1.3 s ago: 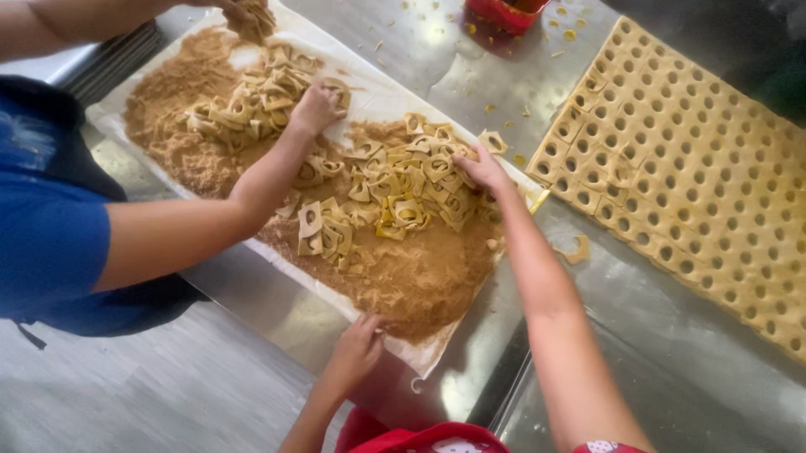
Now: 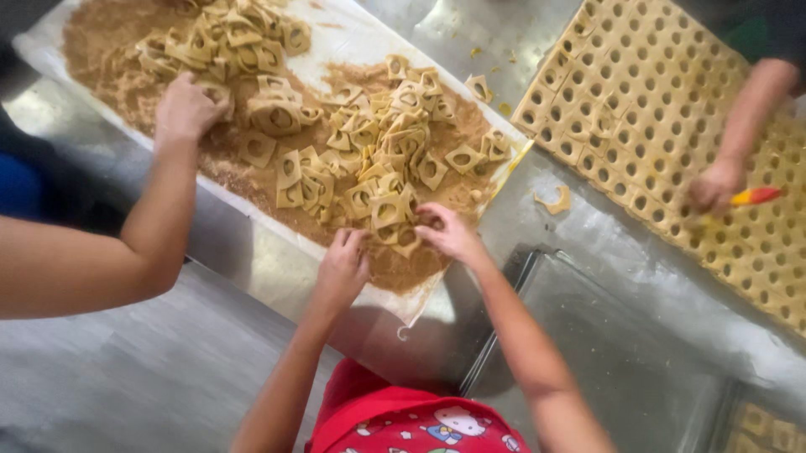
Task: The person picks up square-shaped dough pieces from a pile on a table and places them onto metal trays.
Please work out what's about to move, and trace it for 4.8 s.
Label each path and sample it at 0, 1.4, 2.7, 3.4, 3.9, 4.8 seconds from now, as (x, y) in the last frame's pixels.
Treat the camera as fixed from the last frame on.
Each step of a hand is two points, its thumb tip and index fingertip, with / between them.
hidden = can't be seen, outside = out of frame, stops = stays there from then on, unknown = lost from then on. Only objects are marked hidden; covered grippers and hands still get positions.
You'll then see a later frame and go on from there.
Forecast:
left hand: (364, 251)/(367, 232) (372, 240)/(381, 222) (396, 257)/(395, 239) (393, 193)/(389, 193) (423, 244)/(424, 233) (398, 200)/(397, 189)
right hand: (419, 224)/(417, 211) (447, 174)/(439, 144) (418, 249)/(435, 208) (436, 181)/(434, 175) (428, 188)/(424, 172) (446, 183)/(450, 172)

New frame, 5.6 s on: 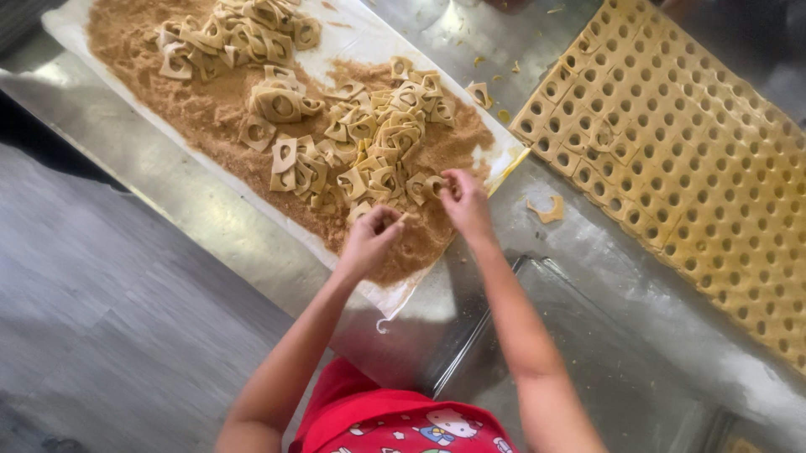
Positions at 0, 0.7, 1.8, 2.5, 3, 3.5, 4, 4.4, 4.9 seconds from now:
square dough piece with hole: hidden hidden hidden (533, 336) (506, 314) (510, 321) (507, 316) (498, 305) (498, 305)
square dough piece with hole: hidden hidden hidden (541, 364) (526, 336) (533, 339) (524, 335) (524, 322) (525, 323)
square dough piece with hole: hidden hidden hidden hidden (500, 371) (500, 371) (500, 371) (505, 365) (484, 337)
left hand: (400, 227)/(401, 226) (383, 211)/(379, 212) (539, 277)/(542, 275) (527, 321)/(533, 320) (498, 337)/(511, 329) (506, 336)/(508, 330) (497, 331)/(505, 315) (491, 382)/(497, 365) (459, 340)/(474, 330)
right hand: (442, 193)/(443, 176) (421, 190)/(416, 178) (581, 315)/(584, 296) (547, 359)/(546, 342) (541, 336)/(541, 326) (541, 333)/(547, 319) (534, 339)/(544, 326) (539, 335)/(548, 322) (508, 299)/(511, 292)

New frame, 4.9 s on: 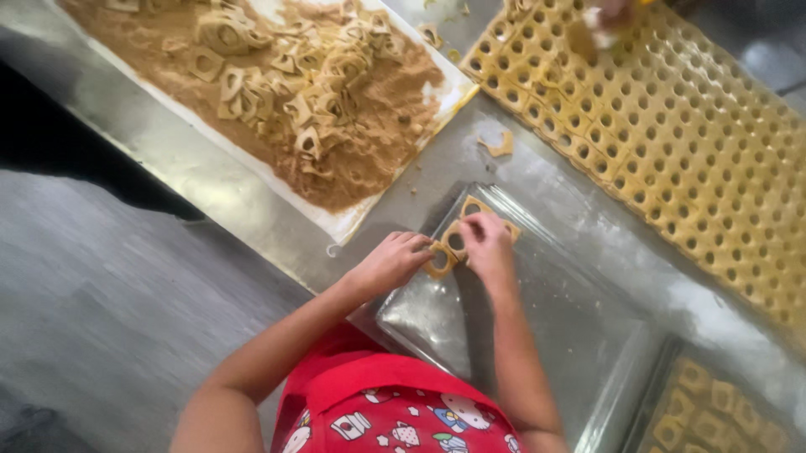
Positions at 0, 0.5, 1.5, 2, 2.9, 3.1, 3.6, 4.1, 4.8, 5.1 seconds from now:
left hand: (414, 264)/(430, 254) (333, 154)/(317, 121) (343, 128)/(348, 124) (352, 142)/(355, 122) (293, 129)/(297, 118) (313, 149)/(309, 128) (321, 149)/(318, 143) (300, 113)/(296, 93) (318, 130)/(316, 110) (319, 139)/(315, 119)
right hand: (463, 224)/(466, 217) (352, 130)/(362, 105) (371, 131)/(365, 112) (391, 109)/(392, 97) (350, 141)/(350, 114) (340, 138)/(346, 119) (357, 156)/(356, 138) (326, 110)/(330, 96) (358, 151)/(362, 134) (375, 111)/(387, 93)

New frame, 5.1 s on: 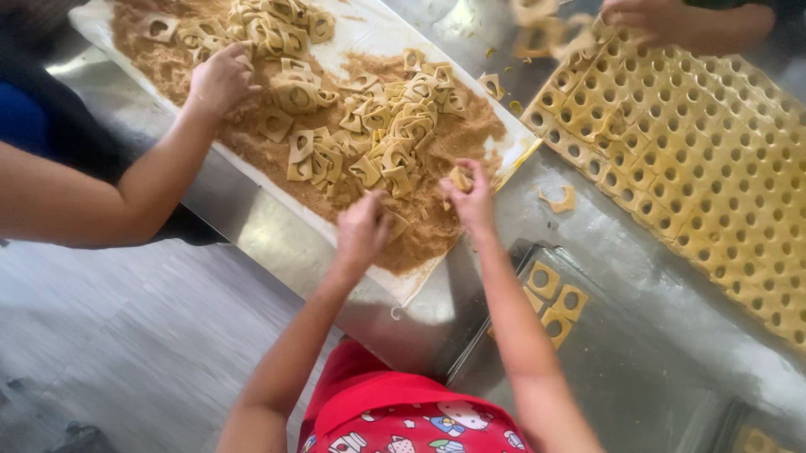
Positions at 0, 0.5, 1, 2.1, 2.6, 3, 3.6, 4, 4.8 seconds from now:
square dough piece with hole: hidden hidden hidden hidden (542, 329) (521, 356) (531, 367) stops
square dough piece with hole: hidden hidden hidden (375, 199) (467, 299) (478, 362) (479, 382) stops
square dough piece with hole: hidden hidden hidden hidden hidden hidden (508, 404) (520, 417) (520, 417)
left hand: (388, 212)/(384, 193) (379, 209)/(372, 191) (370, 204)/(369, 183) (379, 210)/(377, 186) (475, 314)/(488, 290) (488, 357)/(500, 339) (492, 369)/(506, 361) (564, 364)/(569, 354) (586, 340)/(600, 336)
right hand: (441, 185)/(452, 166) (397, 192)/(412, 173) (417, 206)/(418, 189) (400, 237)/(406, 222) (530, 337)/(534, 321) (537, 346)/(539, 336) (521, 388)/(522, 369) (625, 393)/(617, 378) (625, 368)/(634, 352)

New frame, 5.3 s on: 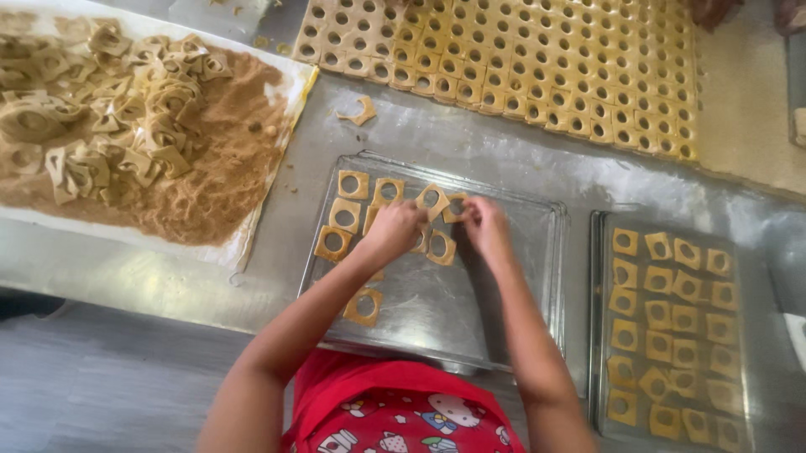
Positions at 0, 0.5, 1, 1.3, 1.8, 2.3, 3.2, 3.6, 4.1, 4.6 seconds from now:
left hand: (416, 224)/(422, 221) (431, 191)/(426, 192) (421, 214)/(429, 202) (398, 223)/(404, 213) (248, 243)/(249, 231) (165, 166)/(161, 143) (180, 158)/(172, 148) (166, 179)/(160, 171) (194, 204)/(185, 201) (153, 157)/(146, 155)
right hand: (462, 217)/(465, 203) (469, 210)/(477, 196) (476, 192)/(482, 177) (479, 198)/(484, 185) (483, 216)/(492, 203) (224, 153)/(225, 140) (219, 155)/(218, 143) (191, 129)/(194, 127) (232, 166)/(233, 155) (213, 191)/(213, 180)

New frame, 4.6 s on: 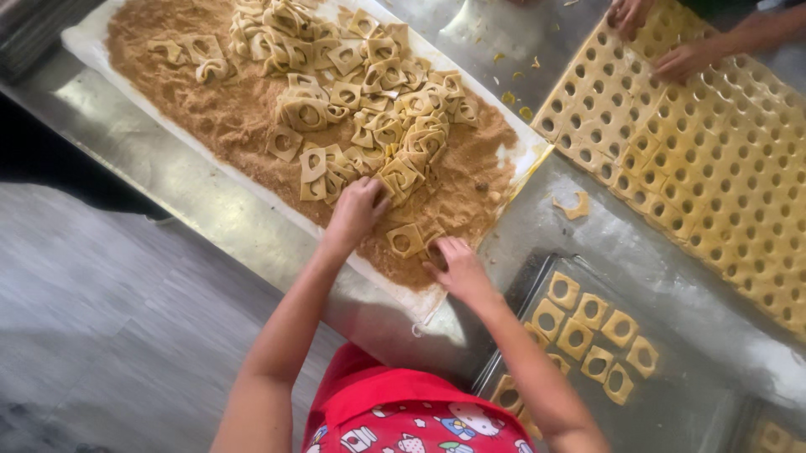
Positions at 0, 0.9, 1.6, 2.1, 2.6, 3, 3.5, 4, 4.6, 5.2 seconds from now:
small stack of dough squares: hidden (462, 196) (430, 240) (460, 227) (429, 239) (474, 216) hidden hidden hidden hidden
left hand: (389, 199)/(382, 194) (371, 235)/(389, 218) (407, 255)/(416, 233) (379, 215)/(378, 200) (389, 249)/(395, 222) (386, 223)/(399, 207) (400, 212)/(393, 205) (385, 186)/(383, 189) (399, 232)/(400, 229) (360, 195)/(354, 178)
right hand: (432, 253)/(435, 242) (456, 202)/(458, 200) (423, 258)/(429, 242) (466, 225)/(470, 210) (424, 265)/(421, 236) (466, 226)/(466, 203) (428, 196)/(428, 190) (404, 178)/(406, 170) (449, 220)/(448, 212) (396, 227)/(392, 208)

